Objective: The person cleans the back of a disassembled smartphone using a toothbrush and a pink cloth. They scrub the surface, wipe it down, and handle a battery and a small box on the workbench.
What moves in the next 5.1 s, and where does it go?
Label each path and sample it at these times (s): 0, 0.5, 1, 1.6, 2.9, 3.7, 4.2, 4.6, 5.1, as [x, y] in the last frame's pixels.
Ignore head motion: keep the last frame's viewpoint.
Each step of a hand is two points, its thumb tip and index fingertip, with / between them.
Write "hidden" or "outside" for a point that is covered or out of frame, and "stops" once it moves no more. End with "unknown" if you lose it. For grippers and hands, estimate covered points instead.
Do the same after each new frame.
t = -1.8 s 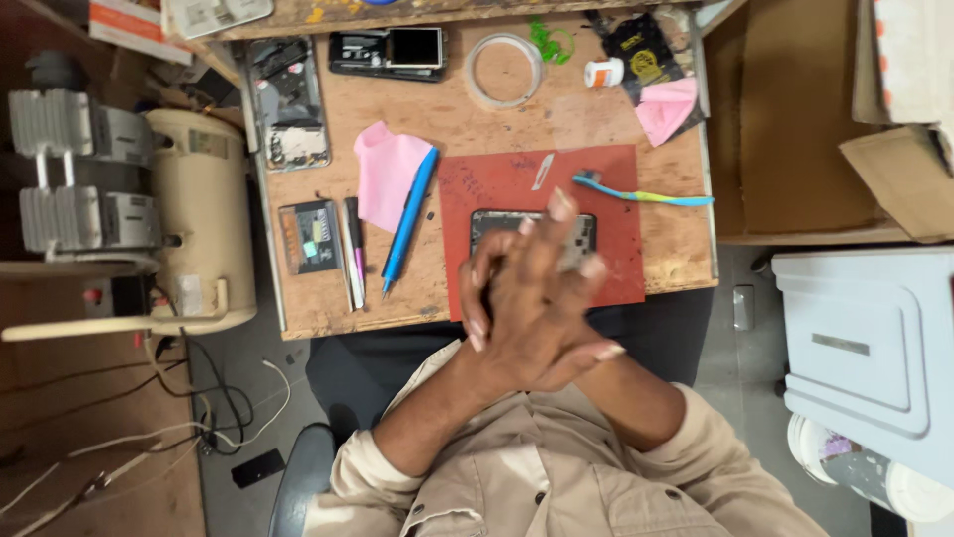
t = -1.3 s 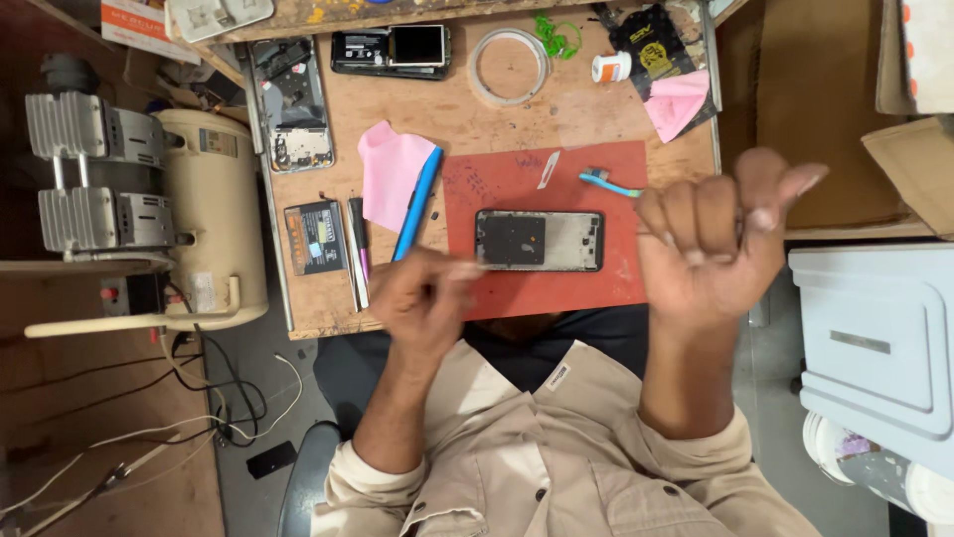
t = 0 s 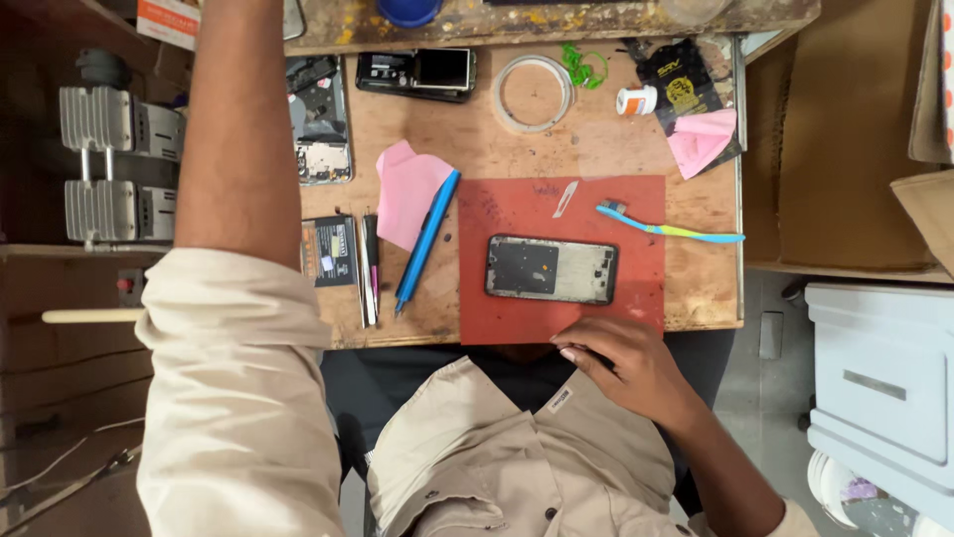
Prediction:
copper-backed phone display panel: hidden hidden hidden outside outside [430, 58] [444, 70] [445, 75] [448, 86]
right hand: [567, 350]/[561, 339] [569, 348]/[564, 337] [575, 347]/[568, 335] [569, 347]/[562, 336] [568, 345]/[561, 334] [514, 124]/[515, 104] [516, 127]/[529, 117] [517, 122]/[524, 107] [512, 132]/[526, 127]

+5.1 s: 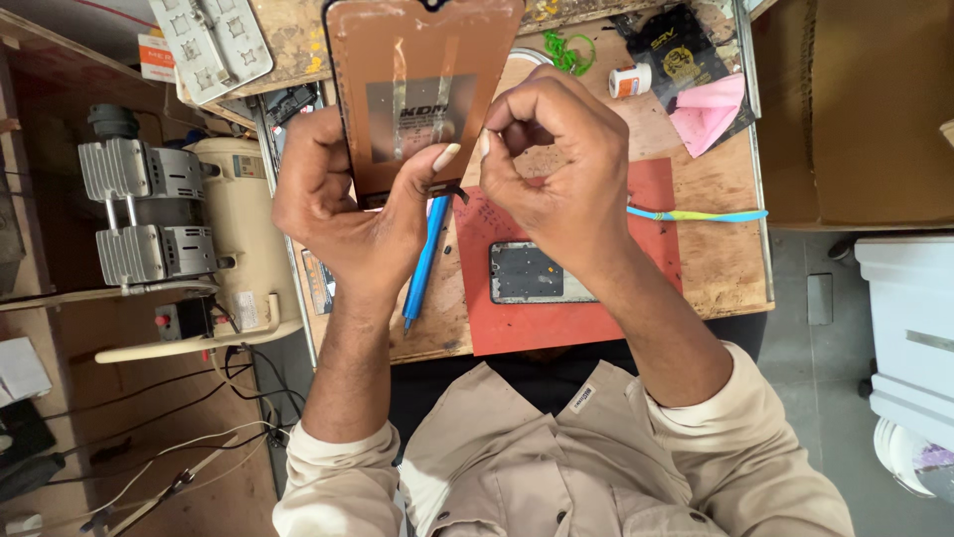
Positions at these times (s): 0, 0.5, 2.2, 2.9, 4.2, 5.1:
disassembled smartphone frame: [552, 273] [552, 273] [552, 273] [552, 273] [542, 285] [540, 304]
copper-backed phone display panel: [417, 98] [380, 83] hidden hidden hidden hidden
left hand: [434, 138]/[384, 130] [416, 126]/[359, 111] unknown
right hand: [491, 137]/[503, 131] [562, 147]/[552, 175] outside/[705, 478] [586, 419]/[585, 406] [581, 311]/[591, 260] [583, 324]/[589, 280]

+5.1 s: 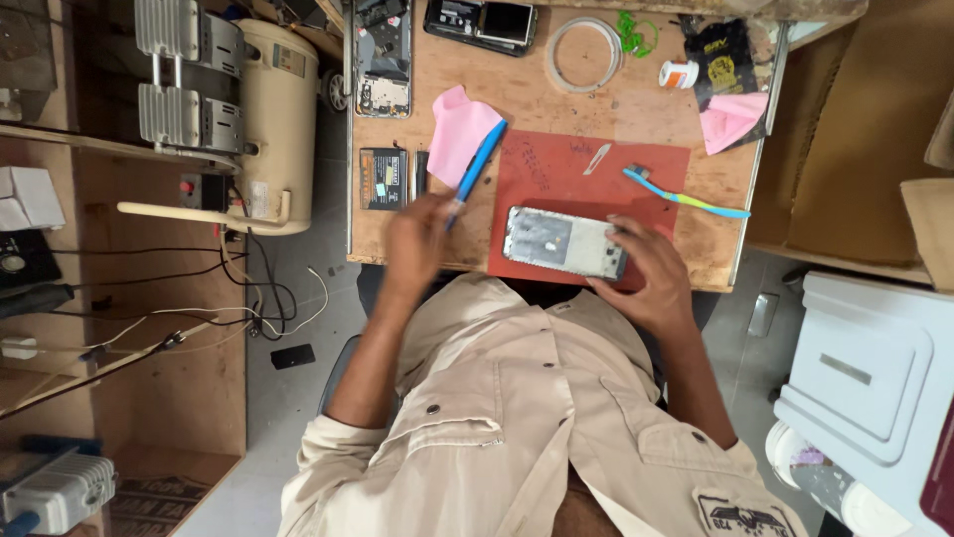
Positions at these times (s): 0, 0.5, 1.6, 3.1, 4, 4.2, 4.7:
disassembled smartphone frame: [563, 245] [575, 232] [598, 222] stops
flat black phone battery: [383, 179] [383, 180] [519, 257] [568, 239] [550, 255] stops
left hand: [453, 208]/[456, 198] [399, 206]/[369, 157] [502, 261]/[497, 248] [494, 248]/[503, 224] [523, 266]/[530, 234] [519, 266]/[526, 242] [516, 261]/[505, 254]
right hand: [591, 277]/[611, 234] [604, 265]/[615, 219] [524, 260]/[527, 238] [571, 243]/[577, 248] [537, 265]/[541, 268] [540, 263]/[544, 266] [541, 267]/[549, 265]

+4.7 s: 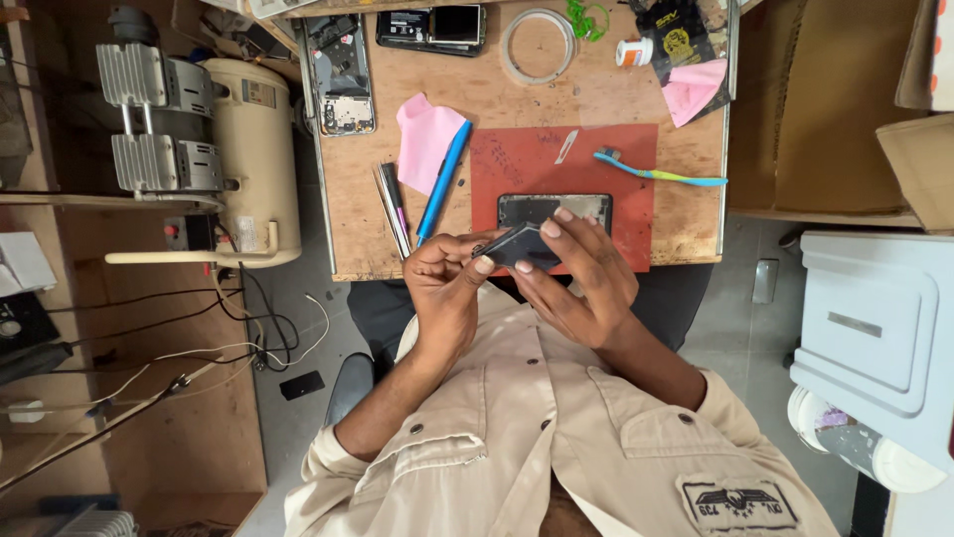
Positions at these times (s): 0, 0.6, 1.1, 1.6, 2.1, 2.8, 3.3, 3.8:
flat black phone battery: [520, 249] [524, 244] [521, 245] [481, 236] [337, 221] [368, 220] [352, 226] [352, 226]
pink cleaning cloth: [426, 142] [426, 142] [426, 142] [426, 142] [426, 142] [426, 142] [426, 142] [425, 122]
left hand: [492, 258]/[480, 253] [494, 252]/[485, 239] [481, 248]/[477, 244] [452, 249]/[448, 252] [322, 214]/[314, 214] [390, 208]/[369, 192] [403, 180]/[385, 161] [409, 158]/[408, 149]
right hand: [517, 261]/[521, 259] [518, 261]/[529, 253] [512, 261]/[522, 253] [495, 283]/[501, 238] [525, 269]/[522, 246] [549, 264]/[542, 249] [546, 278]/[540, 263] [550, 278]/[546, 264]

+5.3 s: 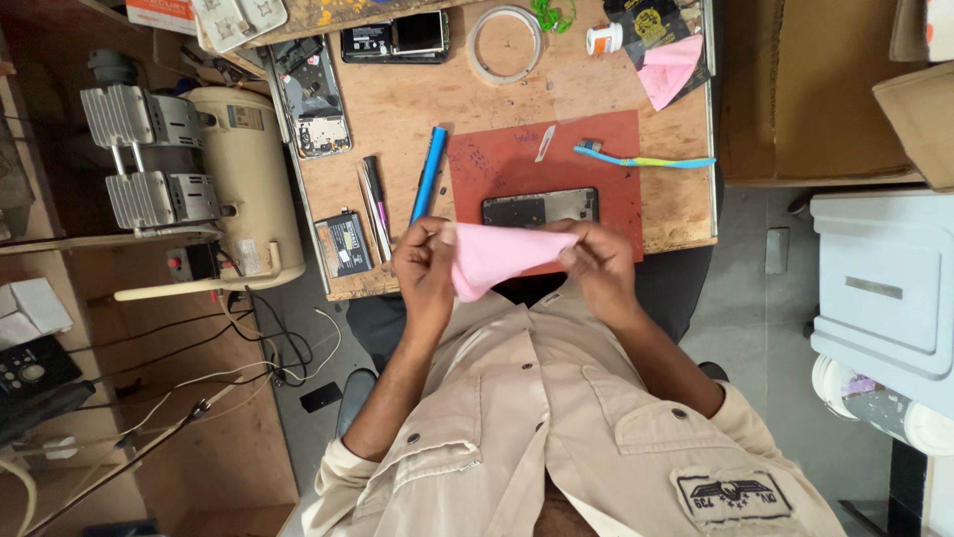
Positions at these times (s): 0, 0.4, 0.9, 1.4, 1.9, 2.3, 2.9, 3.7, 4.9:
pink cleaning cloth: [501, 254] [565, 276] [564, 208] [549, 207] [553, 206] [542, 215] [550, 257] [522, 293] [515, 308]
left hand: [454, 234]/[461, 239] [493, 271]/[477, 233] [505, 250]/[482, 194] [507, 248]/[481, 195] [502, 252]/[482, 200] [507, 256]/[484, 202] [531, 289]/[515, 234] [513, 288]/[516, 279] [491, 274]/[483, 278]
right hand: [557, 257]/[545, 244] [576, 266]/[579, 262] [529, 254]/[525, 217] [549, 245]/[544, 214] [572, 239]/[551, 220] [564, 240]/[548, 224] [573, 246]/[564, 235] [536, 301]/[531, 276] [575, 296]/[567, 294]

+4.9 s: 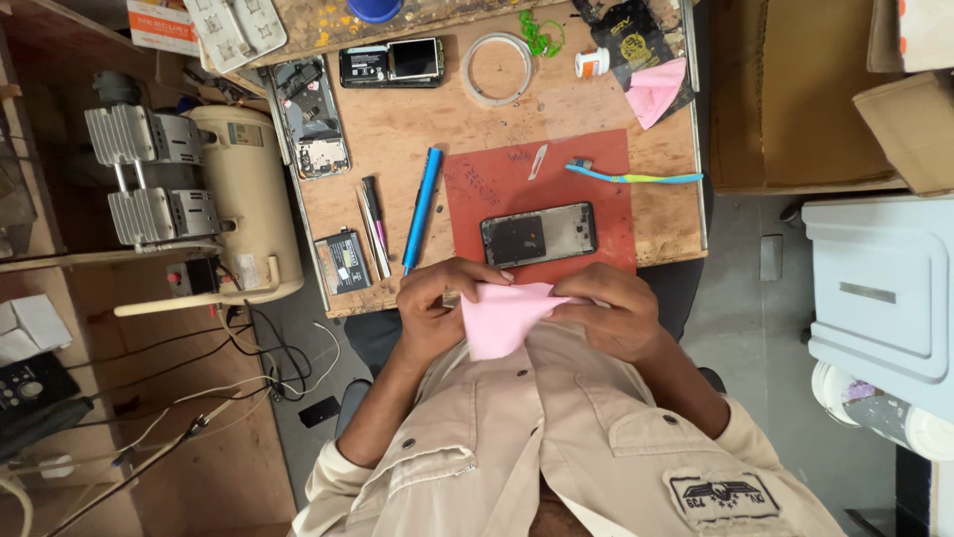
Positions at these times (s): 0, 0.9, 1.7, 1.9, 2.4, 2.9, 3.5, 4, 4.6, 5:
pink cleaning cloth: [507, 316] [511, 290] [517, 277] [505, 277] [518, 285] [523, 284] [501, 271] [490, 269] [491, 243] [472, 252]
pink cleaning cloth: [654, 91] [654, 91] [654, 91] [654, 91] [654, 91] [654, 91] [647, 89] [804, 122] [602, 177] [497, 244]
left hand: [485, 284]/[477, 288] [496, 293]/[500, 274] [503, 275]/[506, 272] [492, 261]/[505, 269] [506, 278]/[515, 265] [503, 290]/[510, 279] [487, 272]/[486, 266] [476, 272]/[477, 263] [475, 245]/[482, 235] [463, 239]/[482, 234]
right hand: [566, 305]/[558, 303] [568, 294]/[540, 285] [535, 272]/[543, 238] [516, 292]/[511, 264] [522, 278]/[524, 247] [527, 279]/[534, 276] [643, 156]/[652, 113] [761, 107]/[767, 102] [634, 176]/[609, 145] [523, 235]/[502, 234]

